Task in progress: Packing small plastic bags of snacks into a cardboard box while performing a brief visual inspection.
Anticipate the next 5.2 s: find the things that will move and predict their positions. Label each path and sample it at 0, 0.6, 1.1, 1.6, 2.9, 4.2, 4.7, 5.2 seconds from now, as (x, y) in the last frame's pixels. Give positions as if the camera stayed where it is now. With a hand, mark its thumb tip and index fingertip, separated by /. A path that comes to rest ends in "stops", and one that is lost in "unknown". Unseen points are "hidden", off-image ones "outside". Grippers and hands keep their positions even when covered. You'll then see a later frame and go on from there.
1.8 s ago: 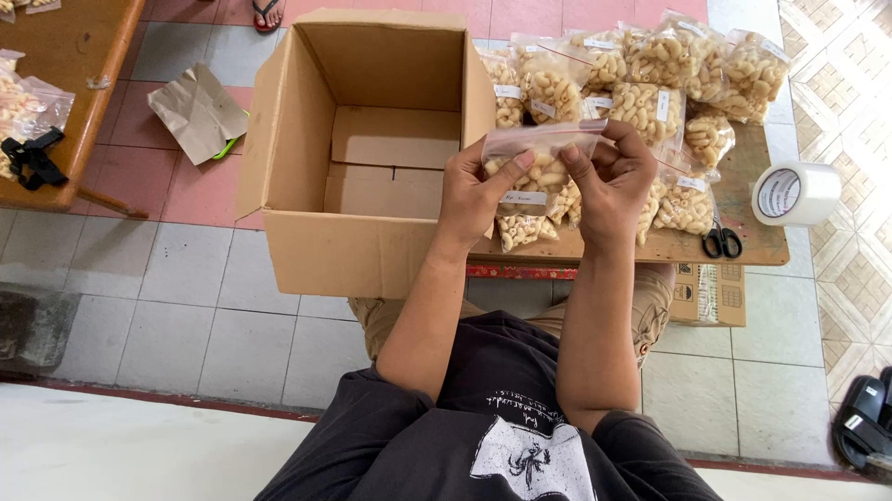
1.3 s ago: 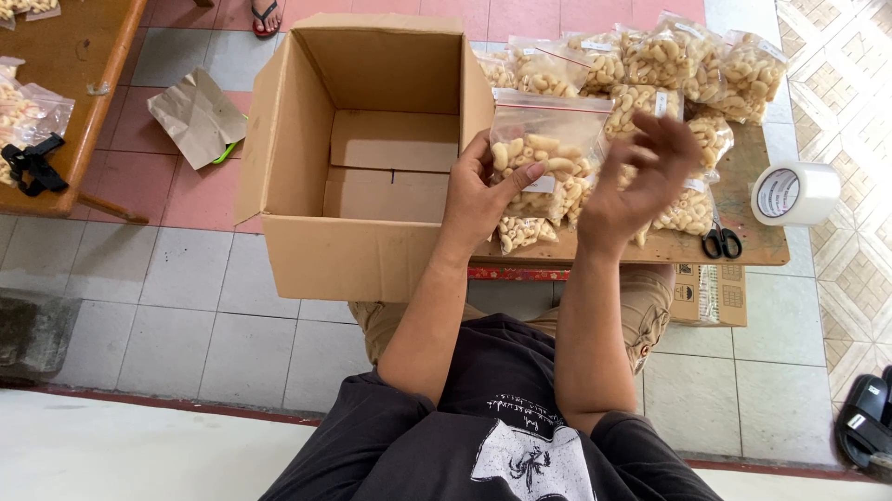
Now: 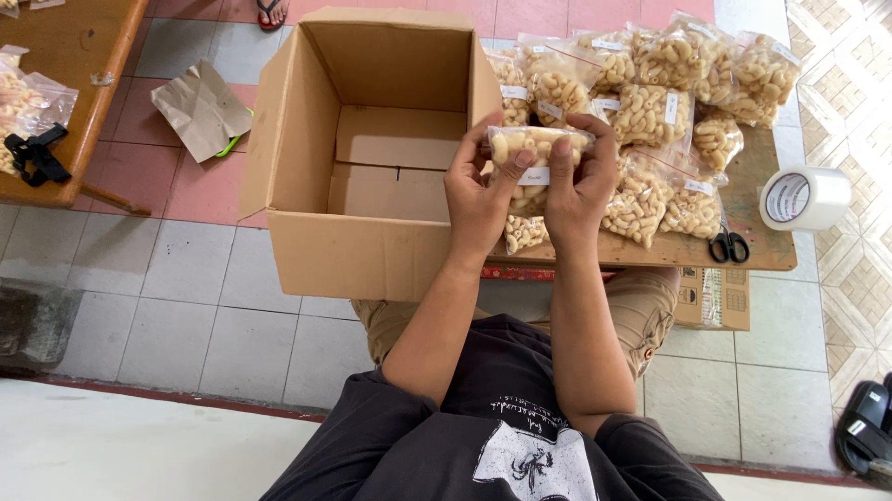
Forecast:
clear zip bag of macaroni snacks: (537, 164) (536, 158) (529, 158) (436, 148) (356, 121) (363, 125) stops
clear zip bag of macaroni snacks: hidden hidden hidden hidden hidden (548, 173) (548, 173) (577, 148)
left hand: (530, 157)/(501, 120) (547, 166)/(516, 128) (530, 158)/(509, 133) (426, 145)/(385, 99) (310, 164)/(319, 131) (420, 121)/(403, 62) (586, 157)/(575, 115) (564, 170)/(551, 144)
right hand: (570, 145)/(572, 120) (587, 132)/(561, 154) (569, 135)/(550, 164) (455, 138)/(461, 113) (363, 106)/(379, 107) (410, 94)/(403, 51) (619, 119)/(634, 96) (565, 192)/(567, 173)

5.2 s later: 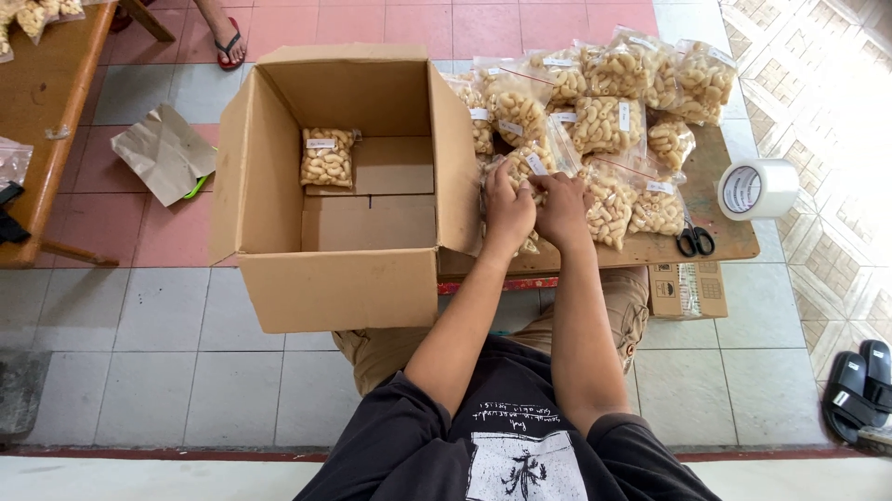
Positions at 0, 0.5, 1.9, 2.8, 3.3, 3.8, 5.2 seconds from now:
clear zip bag of macaroni snacks: (535, 163) (586, 110) (545, 160) (558, 155) (557, 179) (543, 178) (553, 162)
left hand: (526, 184)/(511, 160) (572, 117)/(511, 89) (547, 156)/(544, 159) (552, 160)/(550, 154) (558, 172)/(525, 117) (559, 163)/(537, 146) (551, 159)/(536, 131)
right hand: (530, 204)/(531, 186) (569, 141)/(608, 95) (570, 150)/(584, 138) (588, 150)/(616, 133) (566, 161)/(557, 145) (585, 156)/(571, 140) (597, 136)/(583, 143)

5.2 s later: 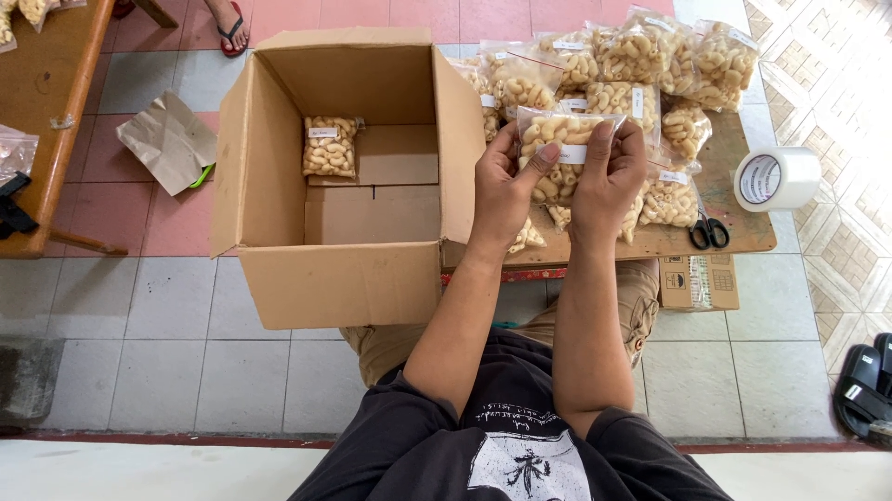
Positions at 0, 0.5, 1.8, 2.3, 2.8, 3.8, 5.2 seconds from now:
clear zip bag of macaroni snacks: (564, 153) (564, 151) (418, 78) (347, 95) (382, 138) (365, 146) (385, 152)
left hand: (562, 148)/(546, 120) (560, 143)/(537, 106) (407, 55)/(394, 45) (328, 80)/(303, 59) (350, 172)/(351, 160) (330, 126)/(336, 112) (604, 180)/(603, 160)
right hand: (612, 125)/(596, 131) (617, 126)/(602, 113) (431, 63)/(463, 81) (337, 74)/(366, 63) (390, 122)/(409, 118) (365, 126)/(381, 117) (629, 155)/(634, 146)

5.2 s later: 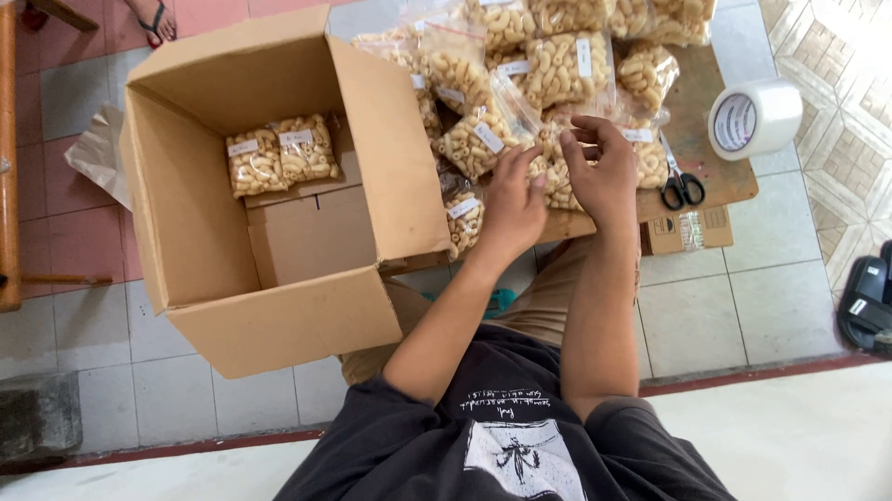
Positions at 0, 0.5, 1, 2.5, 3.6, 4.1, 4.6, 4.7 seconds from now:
clear zip bag of macaroni snacks: (484, 136) (484, 136) (484, 136) (460, 162) (527, 188) (524, 201) (515, 199) (512, 200)
open cardboard box: (286, 195) (286, 195) (286, 195) (271, 250) (265, 261) stops
left hand: (539, 172)/(539, 145) (510, 181)/(510, 150) (505, 187)/(509, 162) (365, 347)/(335, 299) (521, 188)/(516, 169) (513, 189)/(513, 198) (516, 194)/(513, 188) (513, 190)/(512, 183)
right hand: (568, 132)/(575, 118) (512, 152)/(543, 118) (518, 145)/(537, 107) (493, 144)/(500, 147) (573, 177)/(587, 119) (557, 180)/(551, 176) (533, 178)/(533, 175) (537, 182)/(534, 178)

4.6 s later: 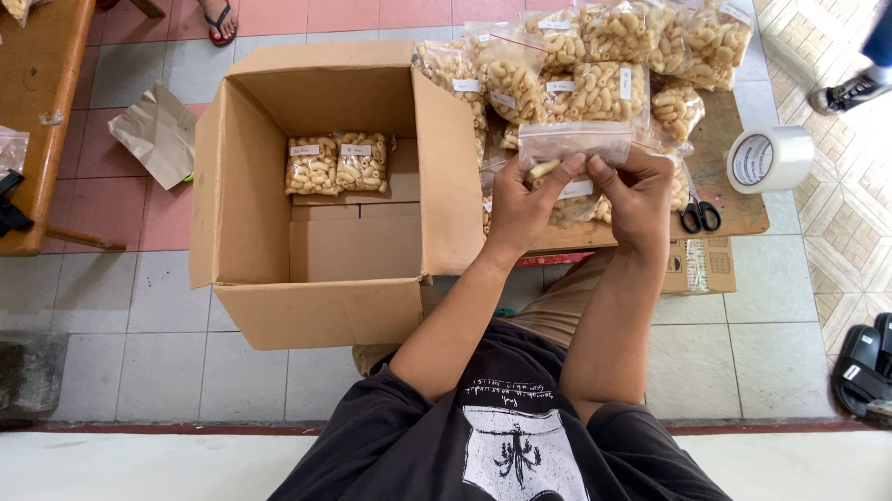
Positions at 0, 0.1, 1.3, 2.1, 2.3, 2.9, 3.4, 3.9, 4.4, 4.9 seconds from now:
clear zip bag of macaroni snacks: (573, 167) (570, 167) (575, 174) (569, 176) (563, 183) (559, 195) (573, 174) (561, 170) (551, 167) (560, 166)
left hand: (578, 158)/(573, 156) (574, 156)/(572, 153) (558, 155)/(562, 167) (561, 166)/(546, 143) (558, 169)/(535, 125) (538, 151)/(528, 168) (589, 183)/(547, 136) (576, 175)/(542, 142) (550, 159)/(531, 140) (549, 159)/(541, 142)
right hand: (586, 157)/(584, 157) (589, 161)/(585, 159) (599, 149)/(602, 146) (626, 153)/(638, 141) (572, 166)/(559, 165) (546, 210)/(557, 169) (590, 155)/(608, 121) (606, 127)/(589, 140) (582, 134)/(576, 147) (607, 128)/(590, 136)

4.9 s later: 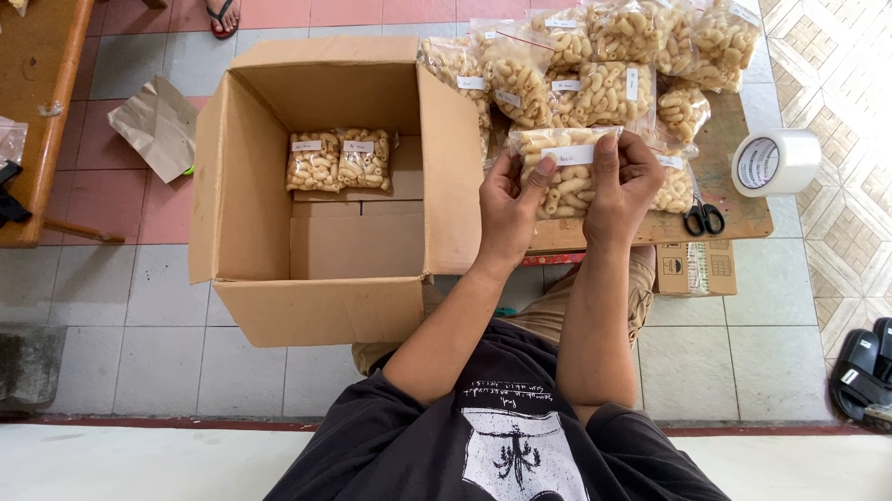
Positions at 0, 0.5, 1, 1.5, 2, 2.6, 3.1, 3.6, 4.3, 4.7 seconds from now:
clear zip bag of macaroni snacks: (564, 170) (562, 171) (569, 171) (561, 169) (526, 168) (359, 147) (375, 157) (394, 163) (393, 169) (397, 170)
left hand: (554, 163)/(546, 144) (541, 157)/(533, 134) (565, 164)/(549, 146) (550, 157)/(544, 144) (523, 162)/(508, 135) (343, 129)/(341, 121) (340, 170)/(324, 137) (331, 195)/(347, 150) (334, 190)/(352, 151) (325, 184)/(338, 169)
right hand: (613, 133)/(595, 139) (610, 137)/(590, 149) (621, 138)/(598, 149) (611, 131)/(595, 137) (579, 135)/(584, 116) (362, 158)/(374, 104) (378, 137)/(387, 127) (396, 149)/(396, 137) (380, 172)/(385, 139) (384, 170)/(383, 137)

